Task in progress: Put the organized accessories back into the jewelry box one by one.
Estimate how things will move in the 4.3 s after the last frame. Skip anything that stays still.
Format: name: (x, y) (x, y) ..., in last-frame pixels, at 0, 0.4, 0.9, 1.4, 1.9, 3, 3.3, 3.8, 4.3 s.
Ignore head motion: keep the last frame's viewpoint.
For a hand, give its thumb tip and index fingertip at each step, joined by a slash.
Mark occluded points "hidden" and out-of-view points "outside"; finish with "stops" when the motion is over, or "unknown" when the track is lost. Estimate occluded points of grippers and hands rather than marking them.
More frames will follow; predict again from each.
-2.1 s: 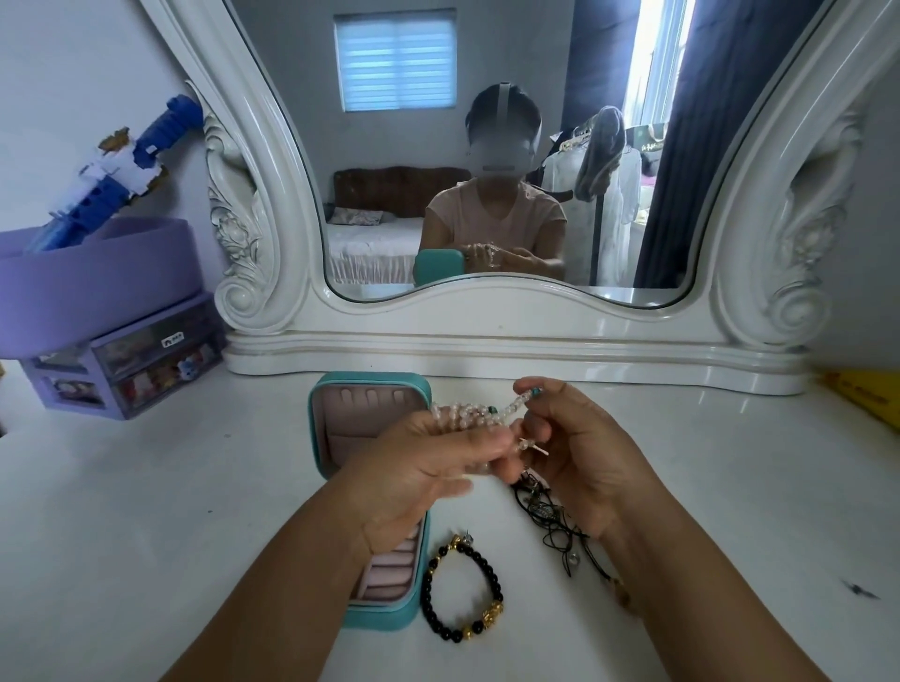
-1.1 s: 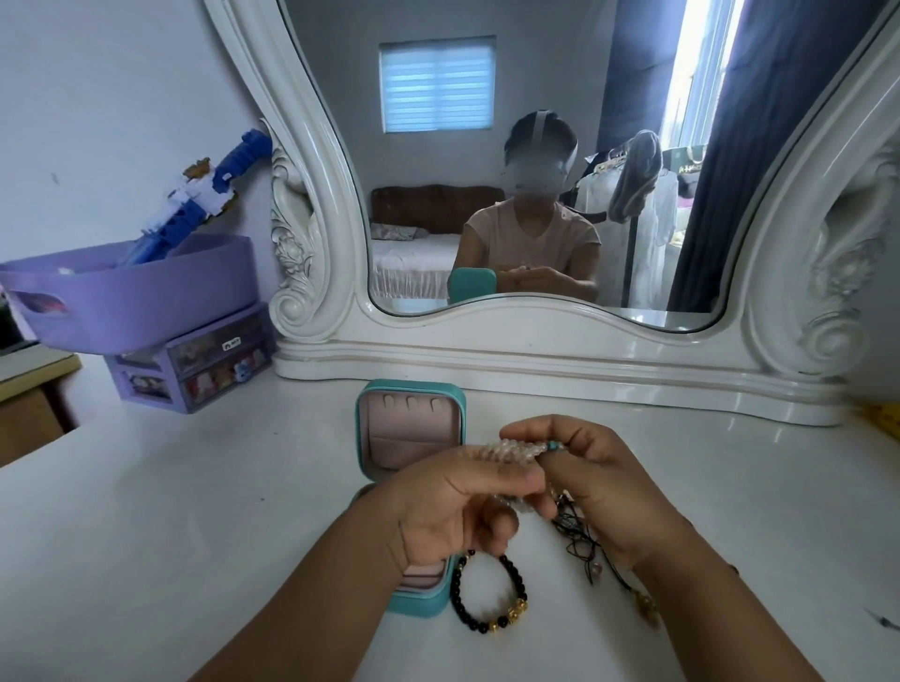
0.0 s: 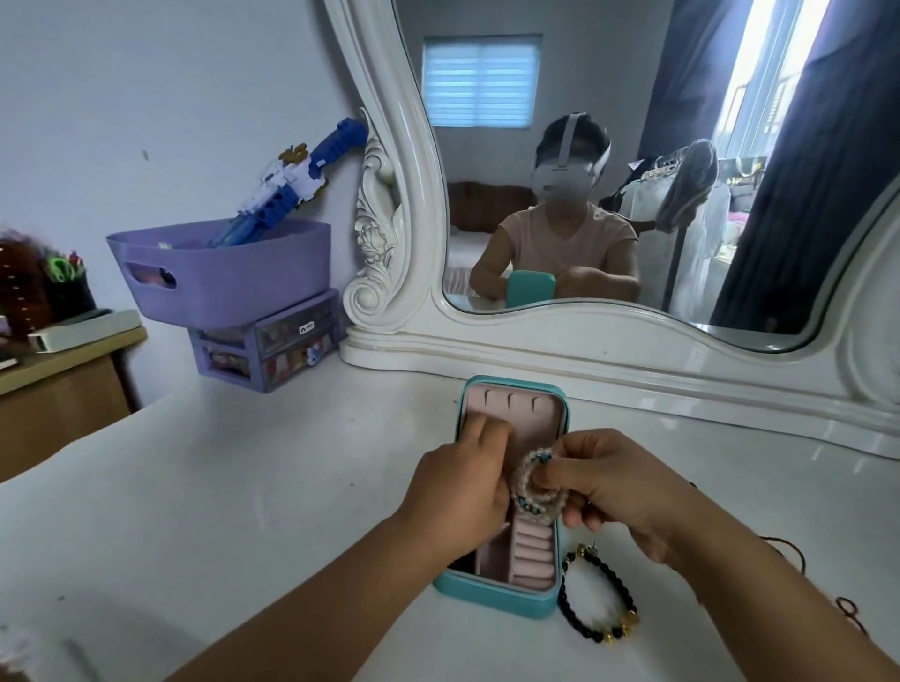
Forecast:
pale pink bead bracelet: (539, 482) (530, 409) (500, 425) (503, 433) (497, 441) (496, 440) (500, 431) (507, 433) (503, 438)
left hand: (503, 463)/(509, 429) (537, 478)/(519, 470) (511, 446)/(491, 470) (496, 444)/(499, 434) (501, 454)/(495, 432) (507, 460)/(507, 442) (508, 443)/(501, 430) (504, 444)/(504, 442) (501, 449)/(490, 458)
right hand: (537, 481)/(535, 484) (530, 409)/(540, 409) (513, 425)/(511, 427) (520, 444)/(512, 420) (522, 473)/(524, 460) (520, 462)/(508, 450) (517, 459)/(513, 446) (513, 459)/(506, 459) (510, 457)/(514, 461)

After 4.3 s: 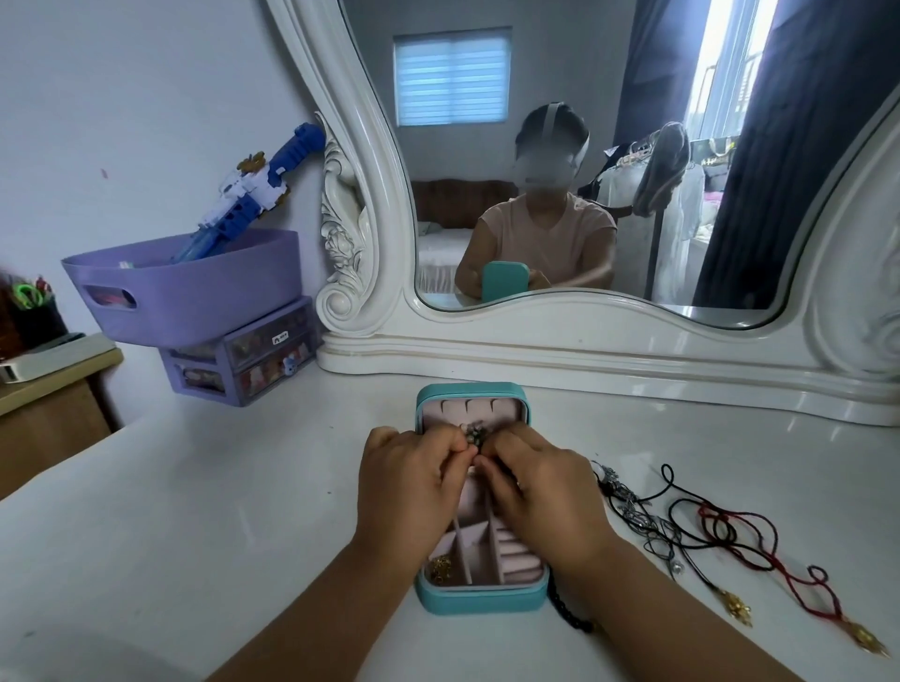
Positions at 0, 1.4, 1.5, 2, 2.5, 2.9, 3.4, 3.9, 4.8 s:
black cord necklace with white pendant: (696, 520) (696, 520) (696, 520) (696, 520) (696, 520) (696, 520) (730, 469) (695, 370) (643, 408)
left hand: (471, 446)/(462, 455) (466, 466)/(465, 464) (468, 469)/(467, 473) (550, 504)/(545, 509) (651, 514)/(655, 504) (648, 513)/(648, 504) (650, 471)/(660, 441) (607, 421)/(629, 430) (558, 393)/(577, 391)
right hand: (480, 454)/(486, 457) (500, 460)/(491, 456) (517, 433)/(506, 431) (691, 478)/(693, 488) (740, 492)/(737, 499) (721, 563)/(755, 551) (748, 408)/(727, 442) (780, 345)/(746, 346) (732, 410)/(727, 404)

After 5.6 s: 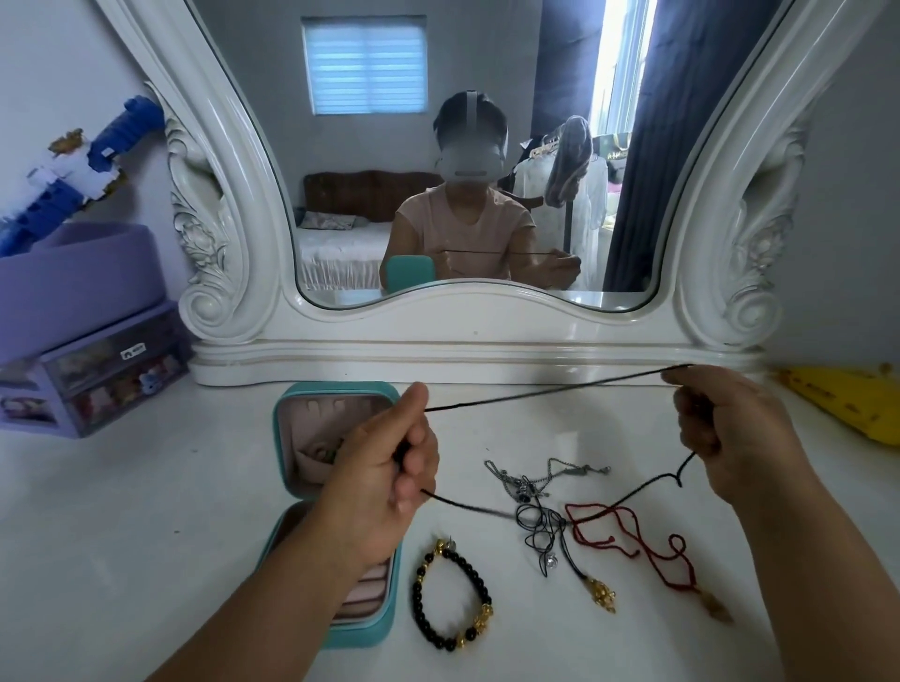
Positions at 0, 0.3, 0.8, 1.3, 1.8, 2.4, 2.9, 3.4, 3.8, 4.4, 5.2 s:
black cord necklace with white pendant: (541, 394) (470, 446) (455, 420) (451, 412) (450, 412) (450, 420) (471, 458) (484, 441) (483, 475) (458, 476) (327, 420)
left hand: (429, 384)/(418, 439) (454, 415)/(473, 369) (472, 408)/(489, 367) (482, 443)/(495, 378) (476, 442)/(490, 384) (449, 426)/(488, 383) (487, 475)/(526, 426) (466, 438)/(462, 477) (485, 464)/(477, 495) (473, 451)/(482, 476) (311, 414)/(326, 418)
right hand: (669, 374)/(667, 381) (544, 419)/(551, 443) (492, 452)/(503, 479) (492, 446)/(498, 470) (483, 457)/(477, 480) (482, 466)/(460, 451) (473, 465)/(455, 475) (500, 447)/(515, 464) (483, 449)/(503, 472) (470, 431)/(492, 475) (326, 405)/(323, 429)

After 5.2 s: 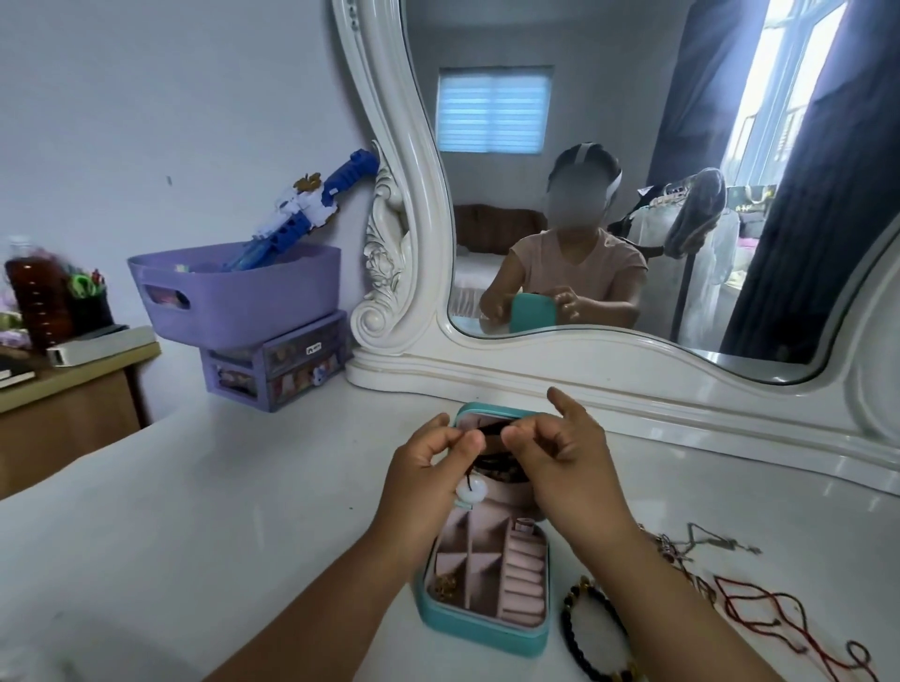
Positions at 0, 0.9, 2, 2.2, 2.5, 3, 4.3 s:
black cord necklace with white pendant: (491, 440) (490, 449) (485, 446) (484, 456) (479, 459) (492, 454) (476, 473)
teal jewelry box: (491, 530) (491, 529) (480, 536) (478, 540) (477, 542) (486, 549) (495, 556)
left hand: (489, 432)/(494, 439) (481, 422)/(475, 426) (467, 424)/(449, 459) (471, 426)/(446, 472) (481, 435)/(450, 476) (480, 425)/(460, 475) (476, 539)/(464, 525)
right hand: (501, 427)/(499, 448) (495, 435)/(485, 436) (499, 433)/(506, 456) (504, 440)/(510, 462) (496, 443)/(507, 462) (509, 434)/(515, 465) (527, 448)/(542, 419)

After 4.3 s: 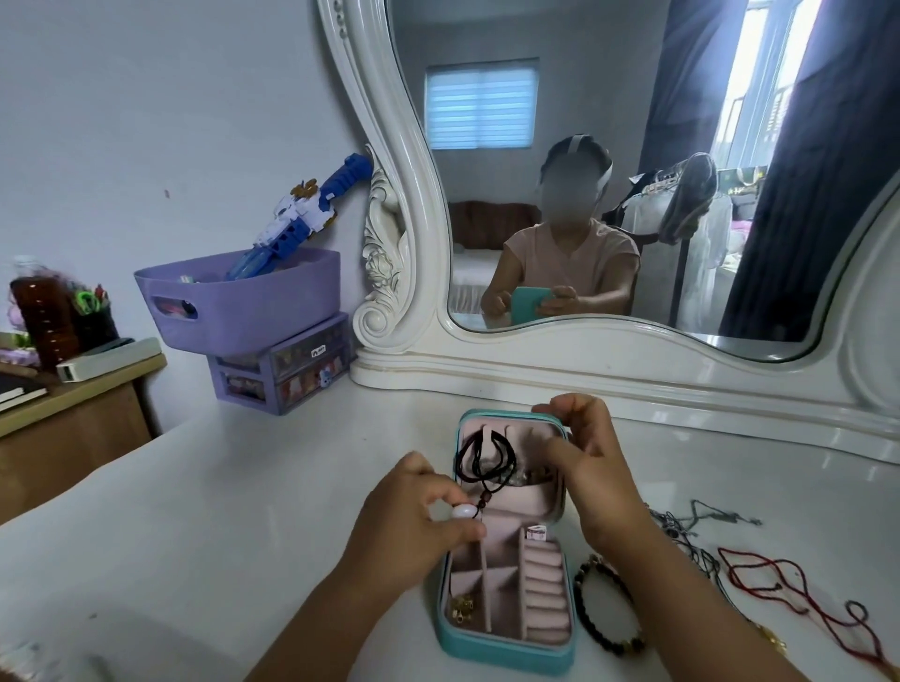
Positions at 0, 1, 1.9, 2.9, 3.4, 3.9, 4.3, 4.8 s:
black and gold bead bracelet: (607, 607) (607, 607) (607, 607) (607, 607) (607, 607) (615, 610) (618, 604) (622, 514)
left hand: (488, 524)/(475, 511) (473, 453)/(474, 464) (476, 450)/(495, 442) (473, 431)/(486, 429) (461, 462)/(484, 456) (491, 469)/(487, 470) (589, 577)/(598, 571) (589, 538)/(601, 543)
right hand: (531, 434)/(545, 406) (519, 482)/(531, 409) (520, 484)/(531, 405) (537, 493)/(521, 426) (550, 446)/(564, 394) (633, 667)/(624, 660) (635, 644)/(627, 641) (638, 465)/(636, 475)

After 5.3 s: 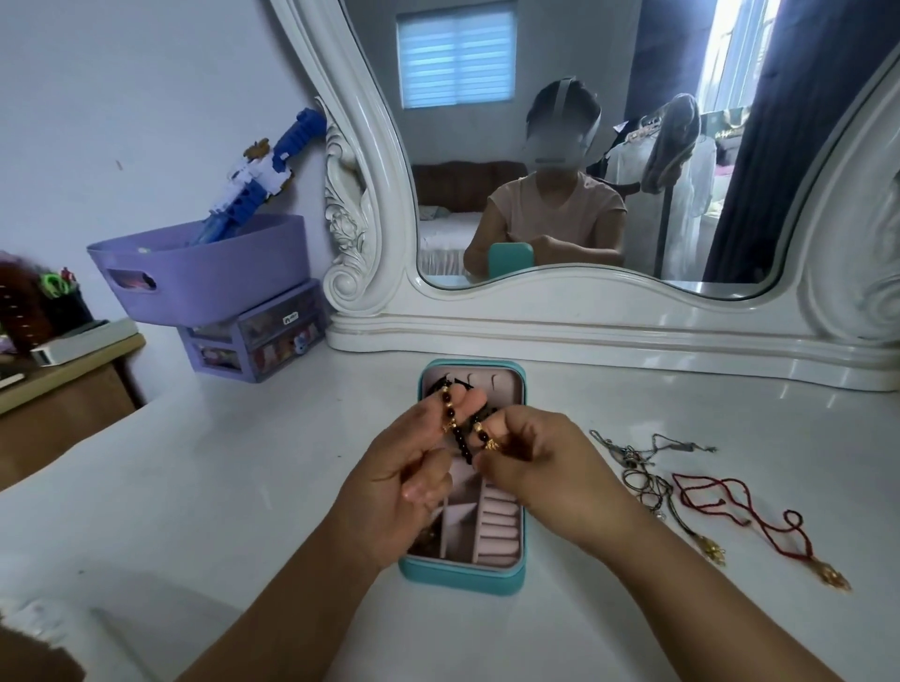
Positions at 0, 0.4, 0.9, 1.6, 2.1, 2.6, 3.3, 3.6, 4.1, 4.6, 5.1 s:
black and gold bead bracelet: (467, 426) (432, 455) (422, 466) (438, 496) (428, 506) (438, 494) (439, 486) (435, 485) (428, 484) (428, 484) hidden
thin silver chain necklace: (644, 450) (644, 450) (644, 450) (644, 450) (644, 450) (644, 450) (644, 450) (644, 450) (644, 450) (767, 451) outside
left hand: (462, 422)/(472, 396) (434, 472)/(444, 466) (426, 475)/(423, 460) (449, 485)/(460, 479) (459, 518)/(465, 496) (438, 475)/(448, 496) (444, 479)/(444, 490) (519, 448)/(497, 468) (633, 442)/(644, 447) (643, 447)/(654, 423) (741, 334)/(732, 310)
right hand: (477, 459)/(478, 462) (447, 462)/(432, 449) (433, 481)/(426, 465) (544, 404)/(537, 402) (608, 429)/(604, 432) (623, 447)/(621, 455) (685, 412)/(676, 418) (725, 441)/(719, 443) (780, 458)/(772, 461) (769, 463)/(761, 468) (714, 407)/(707, 357)

